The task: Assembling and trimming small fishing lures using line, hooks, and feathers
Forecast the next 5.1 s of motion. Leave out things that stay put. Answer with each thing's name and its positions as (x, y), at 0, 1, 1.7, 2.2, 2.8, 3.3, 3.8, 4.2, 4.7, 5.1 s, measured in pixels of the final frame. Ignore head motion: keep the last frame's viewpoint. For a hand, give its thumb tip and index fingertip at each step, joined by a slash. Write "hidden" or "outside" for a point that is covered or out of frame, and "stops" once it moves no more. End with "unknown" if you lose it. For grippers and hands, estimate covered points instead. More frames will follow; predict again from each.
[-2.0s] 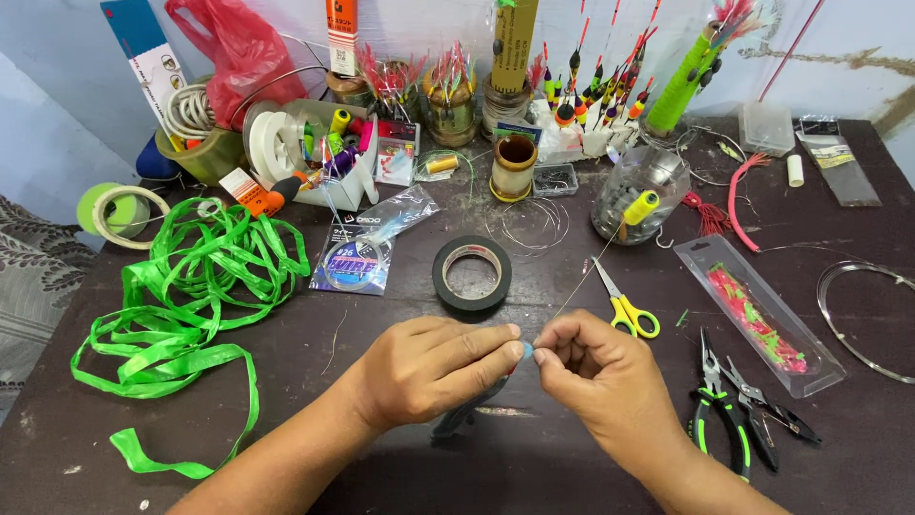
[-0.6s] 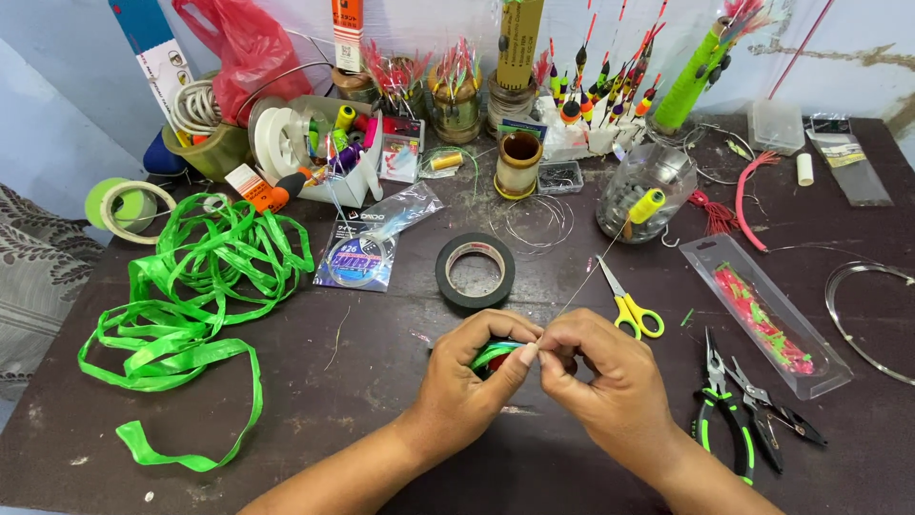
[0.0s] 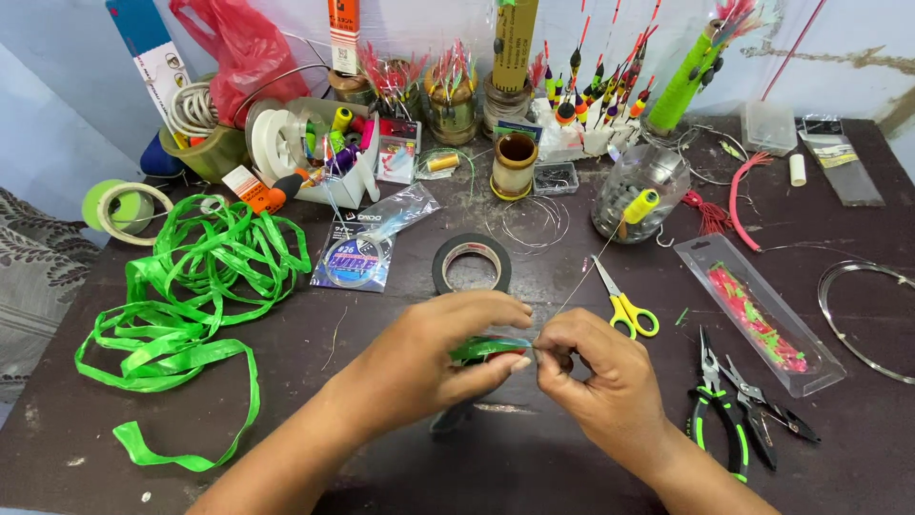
green and blue fishing lure: (495, 346) (525, 350) (534, 349) (533, 352) (497, 347) (496, 348) (492, 346) stops
left hand: (520, 366)/(528, 325) (508, 366)/(522, 350) (518, 362)/(533, 352) (522, 362)/(536, 350) (523, 366)/(527, 320) (528, 347)/(532, 346) (525, 344)/(529, 346) (526, 342)/(523, 347) (523, 341)/(523, 345) (515, 342)/(523, 327)

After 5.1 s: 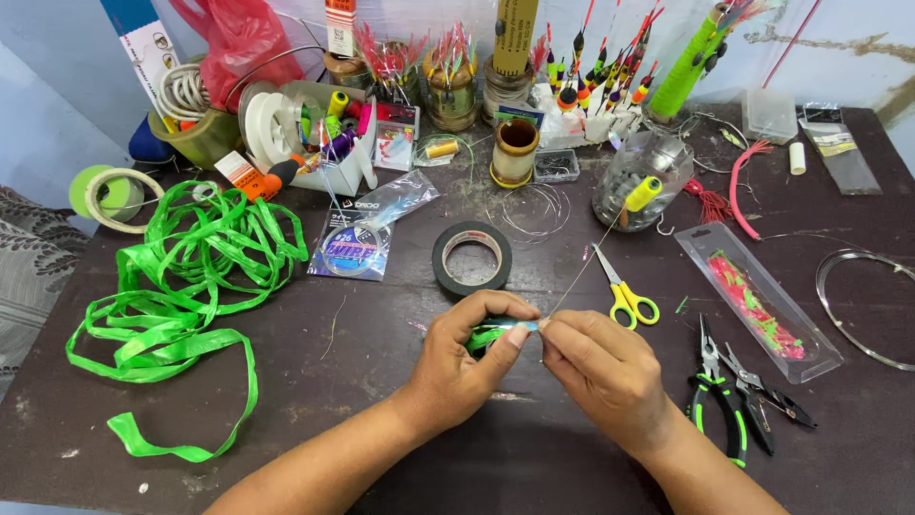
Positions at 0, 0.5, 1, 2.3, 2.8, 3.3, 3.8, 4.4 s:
thin yellow thread: (585, 266) (585, 266) (585, 266) (601, 298) (605, 314) (612, 282) (606, 235) (622, 230)
right hand: (547, 335)/(544, 333) (548, 335)/(545, 333) (586, 337)/(593, 314) (522, 369)/(524, 378) (510, 403)/(509, 395) (516, 385)/(510, 383) (529, 285)/(525, 285) (622, 271)/(597, 244)

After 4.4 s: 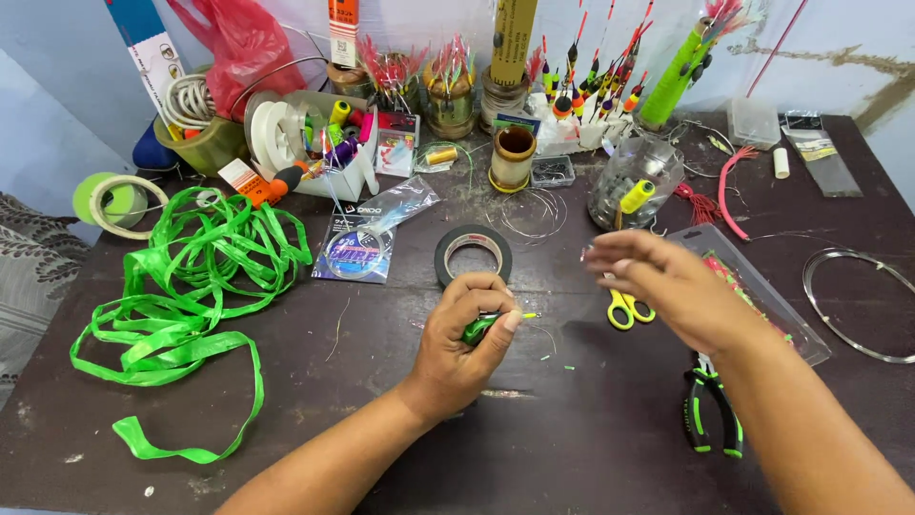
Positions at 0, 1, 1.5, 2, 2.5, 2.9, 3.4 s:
thin yellow thread: (618, 229) (601, 270) (610, 252) (602, 231) (599, 252) (609, 269) (597, 261)
right hand: (619, 268)/(594, 244) (529, 327)/(532, 334) (533, 321)/(525, 319) (522, 301)/(517, 300) (532, 313)/(529, 299) (531, 340)/(529, 336) (522, 324)/(527, 327)

